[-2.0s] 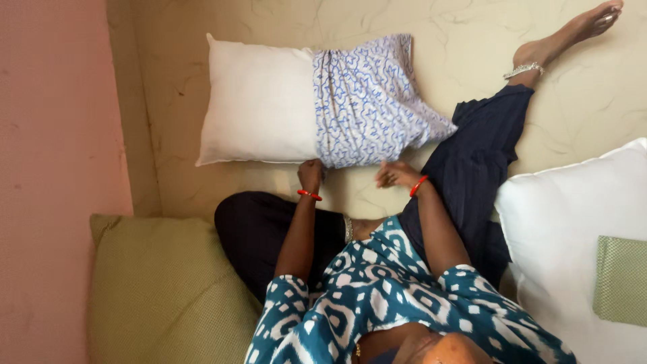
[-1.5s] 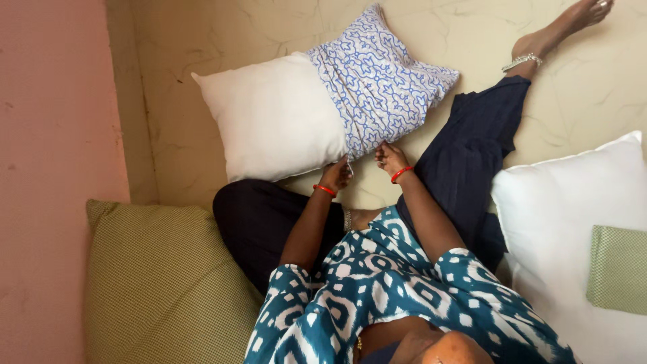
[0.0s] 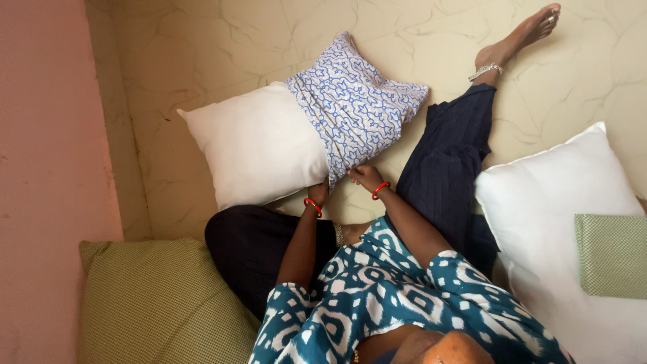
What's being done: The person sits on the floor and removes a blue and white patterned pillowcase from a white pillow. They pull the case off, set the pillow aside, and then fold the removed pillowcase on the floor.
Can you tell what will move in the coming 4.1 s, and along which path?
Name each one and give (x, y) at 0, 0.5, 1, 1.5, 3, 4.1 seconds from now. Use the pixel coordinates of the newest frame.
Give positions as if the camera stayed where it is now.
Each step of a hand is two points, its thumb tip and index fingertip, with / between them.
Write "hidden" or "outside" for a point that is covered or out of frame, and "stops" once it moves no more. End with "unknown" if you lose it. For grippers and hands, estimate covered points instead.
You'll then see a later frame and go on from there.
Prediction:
white pillow: (273, 142) (277, 140) (273, 137) (269, 134) (265, 125) (264, 125)
left hand: (333, 172)/(330, 165) (333, 171)/(331, 167) (321, 176)/(318, 181) (302, 169)/(302, 177) (337, 178)/(332, 181) (302, 157)/(313, 169)
right hand: (347, 169)/(350, 177) (358, 159)/(358, 165) (362, 157)/(361, 162) (368, 158)/(365, 164) (381, 149)/(405, 138) (367, 158)/(365, 167)

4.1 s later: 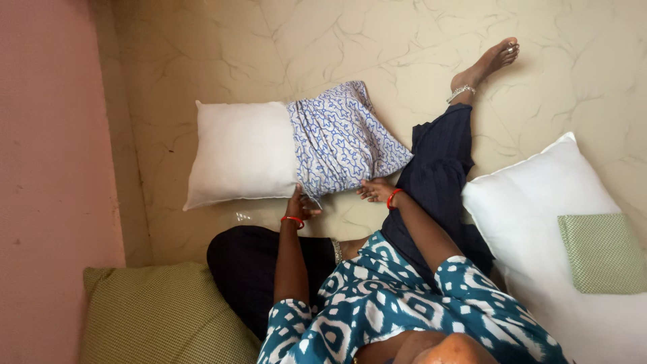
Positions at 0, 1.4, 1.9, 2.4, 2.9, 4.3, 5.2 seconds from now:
white pillow: (258, 151) (247, 153) (240, 152) (247, 157) (265, 178) (266, 178) (260, 183)
blue and white patterned pillowcase: (342, 140) (329, 140) (331, 144) (337, 144) (345, 143) (362, 169) (376, 181)
left hand: (296, 180)/(307, 191) (279, 189)/(294, 199) (263, 189)/(277, 198) (288, 195)/(299, 205) (332, 228)/(326, 231) (320, 165)/(308, 167) (312, 170)/(301, 168)
right hand: (358, 179)/(357, 187) (362, 165)/(366, 170) (392, 144)/(393, 146) (383, 152)/(383, 157) (348, 157)/(352, 156) (382, 140)/(395, 127) (352, 164)/(360, 145)

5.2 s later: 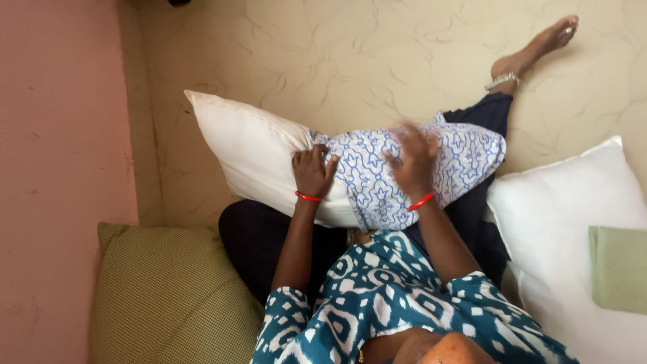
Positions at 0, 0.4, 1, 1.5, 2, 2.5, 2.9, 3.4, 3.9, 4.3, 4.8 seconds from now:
white pillow: (283, 164) (286, 167) (315, 175) (315, 174) (315, 174) (316, 174) (315, 174) (310, 169) (276, 94) (361, 67) (349, 128)
blue and white patterned pillowcase: (404, 174) (411, 166) (446, 175) (447, 171) (448, 171) (448, 170) (448, 170) (432, 182) (386, 167) (369, 193) (370, 206)
left hand: (337, 155)/(326, 152) (341, 156)/(327, 147) (334, 158)/(325, 147) (329, 159)/(321, 146) (327, 158)/(320, 145) (327, 159)/(320, 146) (340, 171)/(320, 147) (335, 178)/(321, 168) (226, 167)/(189, 172) (212, 133)/(218, 108) (344, 130)/(334, 109)
right hand: (381, 153)/(392, 134) (381, 137)/(377, 130) (419, 146)/(419, 145) (416, 145)/(415, 144) (416, 147)/(415, 146) (416, 148)/(415, 146) (418, 151)/(415, 148) (434, 168)/(440, 150) (375, 194)/(378, 172) (358, 173)/(357, 161) (366, 171)/(364, 167)

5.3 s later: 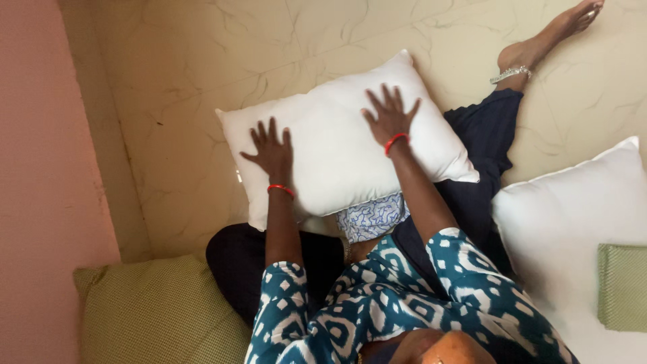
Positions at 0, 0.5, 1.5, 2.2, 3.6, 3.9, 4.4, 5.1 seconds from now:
white pillow: (339, 142) (337, 146) (337, 151) (340, 163) (340, 158) (336, 152) (332, 155) (376, 142)
left hand: (288, 131)/(272, 119) (279, 132)/(263, 121) (312, 128)/(299, 112) (302, 163)/(289, 150) (339, 142)/(333, 128) (306, 145)/(292, 131) (261, 165)/(244, 170) (274, 168)/(272, 167)
right hand: (362, 113)/(366, 94) (382, 99)/(393, 83) (370, 98)/(380, 83) (412, 137)/(421, 125) (343, 142)/(344, 125) (361, 132)/(363, 116) (358, 191)/(358, 138) (415, 158)/(412, 143)

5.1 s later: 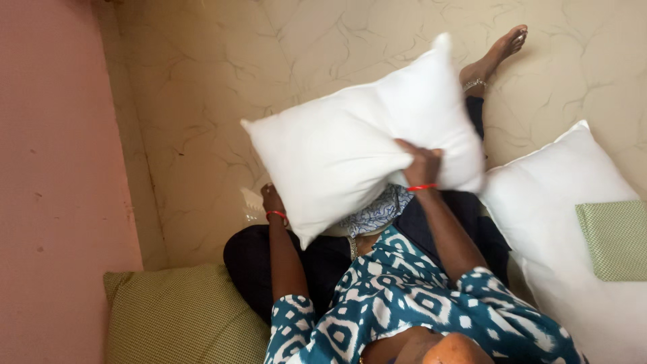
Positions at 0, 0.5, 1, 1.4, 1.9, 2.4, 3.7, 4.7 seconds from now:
white pillow: (364, 142) (630, 130) outside outside outside (600, 165) stops
blue and white patterned pillowcase: (374, 212) (374, 212) (374, 212) (374, 212) (374, 212) (401, 168) (346, 170) (342, 182)
left hand: (271, 181)/(268, 181) (324, 191)/(313, 185) (321, 189)/(317, 189) (322, 192)/(319, 190) (320, 192)/(315, 187) (348, 194)/(348, 199) (361, 183)/(357, 170) (337, 171)/(326, 163)
right hand: (403, 155)/(399, 141) outside outside outside outside unknown

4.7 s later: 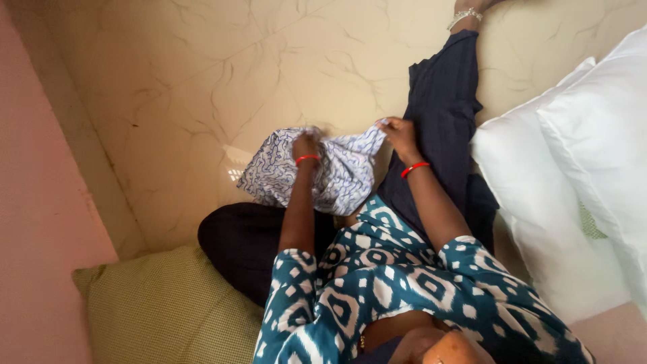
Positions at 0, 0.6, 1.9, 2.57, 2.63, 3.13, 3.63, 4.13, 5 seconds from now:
blue and white patterned pillowcase: (311, 170) (292, 75) (345, 149) (344, 94) (348, 95) (315, 103) (290, 12) (283, 90) (289, 90)
left hand: (315, 140)/(303, 132) (113, 167)/(115, 158) (283, 122)/(278, 110) (199, 137)/(189, 117) (197, 142)/(189, 127) (170, 131)/(165, 129) (114, 117)/(107, 121) (223, 180)/(223, 173) (226, 181)/(219, 185)
right hand: (380, 124)/(379, 122) (519, 24)/(523, 12) (442, 65)/(467, 49) outside outside outside outside (409, 100)/(402, 99) (396, 157)/(399, 151)

